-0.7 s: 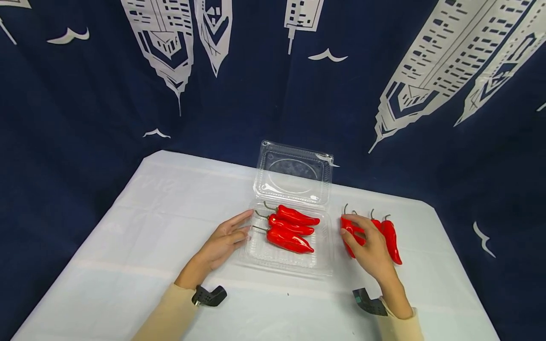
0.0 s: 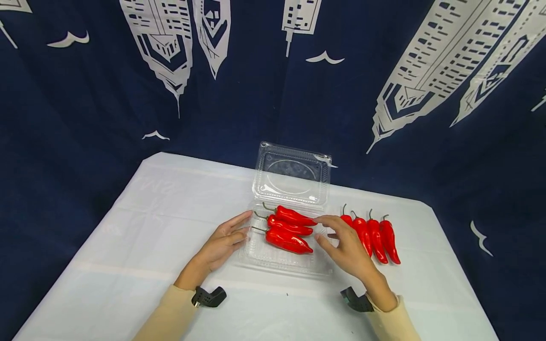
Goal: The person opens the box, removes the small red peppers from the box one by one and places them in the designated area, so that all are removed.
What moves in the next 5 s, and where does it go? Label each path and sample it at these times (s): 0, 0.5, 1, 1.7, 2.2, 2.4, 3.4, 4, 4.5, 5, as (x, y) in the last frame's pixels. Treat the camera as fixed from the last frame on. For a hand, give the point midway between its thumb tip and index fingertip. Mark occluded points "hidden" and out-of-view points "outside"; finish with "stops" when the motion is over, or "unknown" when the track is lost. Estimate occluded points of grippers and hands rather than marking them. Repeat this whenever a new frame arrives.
right hand: (320, 230) (304, 237) (296, 240) (295, 244) (293, 246) (292, 246) (293, 246) (293, 245) (295, 243) (300, 240)

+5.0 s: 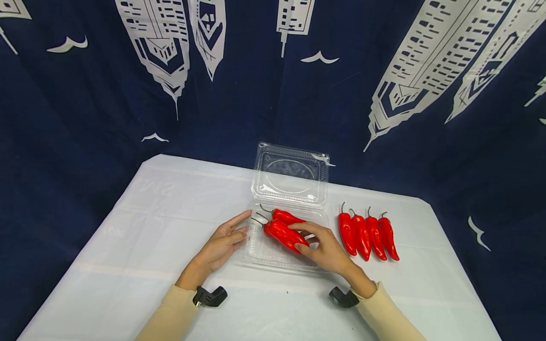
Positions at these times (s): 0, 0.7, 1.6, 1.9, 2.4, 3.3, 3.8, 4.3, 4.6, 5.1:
red pepper: (289, 238) (299, 234) (316, 241) (323, 244) (340, 250) (355, 270) (355, 280) (355, 287) stops
right hand: (298, 239) (308, 236) (325, 241) (331, 244) (349, 249) (363, 266) (364, 278) (363, 283) stops

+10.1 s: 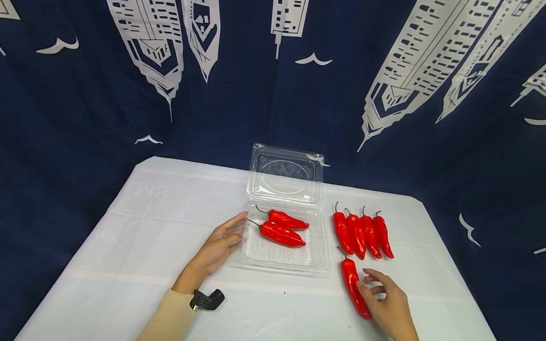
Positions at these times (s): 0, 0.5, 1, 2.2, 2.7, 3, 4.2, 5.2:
right hand: (367, 279) (368, 270) (363, 260) (342, 251) (326, 247) (316, 244) (300, 239) (291, 240)

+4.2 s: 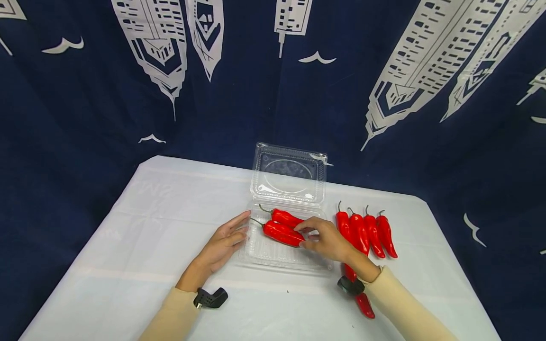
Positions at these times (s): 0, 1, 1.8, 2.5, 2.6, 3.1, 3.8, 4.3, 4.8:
right hand: (303, 239) (294, 239) (293, 239) (291, 240) (291, 240) (292, 238) (293, 235) (293, 234) (295, 231)

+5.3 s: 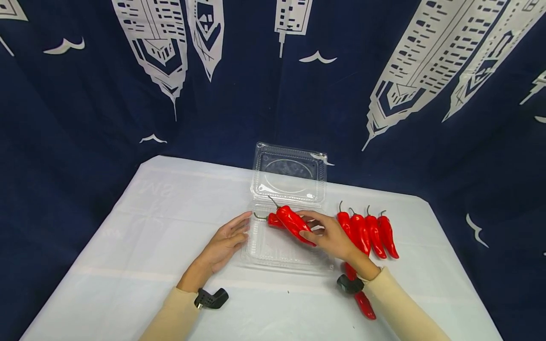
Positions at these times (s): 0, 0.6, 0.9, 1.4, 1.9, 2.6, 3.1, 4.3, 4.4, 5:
red pepper: (295, 224) (314, 229) (321, 235) (338, 244) (354, 251) (370, 267) (377, 276) (373, 285) stops
right hand: (304, 225) (324, 230) (331, 237) (348, 244) (363, 250) (379, 262) (385, 273) (383, 281) stops

